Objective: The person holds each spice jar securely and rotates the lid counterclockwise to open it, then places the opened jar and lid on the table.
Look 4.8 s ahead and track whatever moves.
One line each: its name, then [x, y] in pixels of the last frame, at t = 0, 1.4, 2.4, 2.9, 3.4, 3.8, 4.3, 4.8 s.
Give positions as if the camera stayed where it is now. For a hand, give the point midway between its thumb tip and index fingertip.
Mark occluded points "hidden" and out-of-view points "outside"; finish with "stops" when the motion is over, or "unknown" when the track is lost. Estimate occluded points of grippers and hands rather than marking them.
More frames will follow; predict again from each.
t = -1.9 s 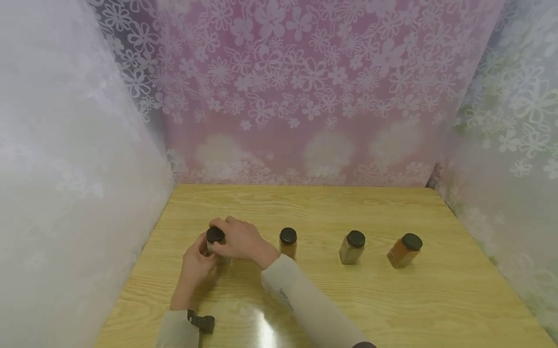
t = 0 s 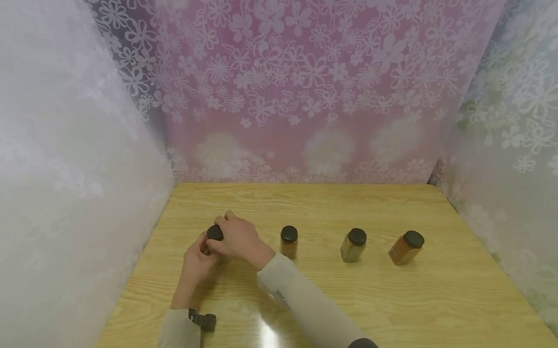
black spice jar lid: [215, 233] [233, 256] [240, 292] [239, 292] [242, 292] [242, 292] hidden hidden
left hand: [225, 239] [230, 236] [231, 236] [230, 236] [241, 224] [284, 221] [299, 231] [302, 241]
right hand: [219, 232] [238, 256] [249, 292] [248, 295] [267, 247] [287, 218] [291, 225] [291, 230]

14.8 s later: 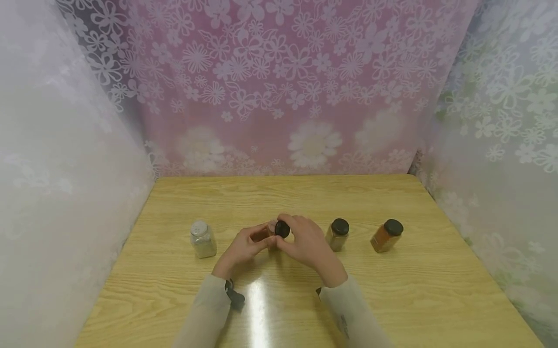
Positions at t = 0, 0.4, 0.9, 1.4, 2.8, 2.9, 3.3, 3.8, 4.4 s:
black spice jar lid: [282, 229] [280, 244] [281, 266] [282, 280] stops
left hand: [281, 230] [280, 232] [279, 232] [279, 232] [279, 232] [279, 232] [279, 232] [279, 219] [332, 216]
right hand: [282, 228] [282, 243] [285, 267] [287, 280] [291, 284] [291, 285] [291, 285] [292, 284] [346, 227]

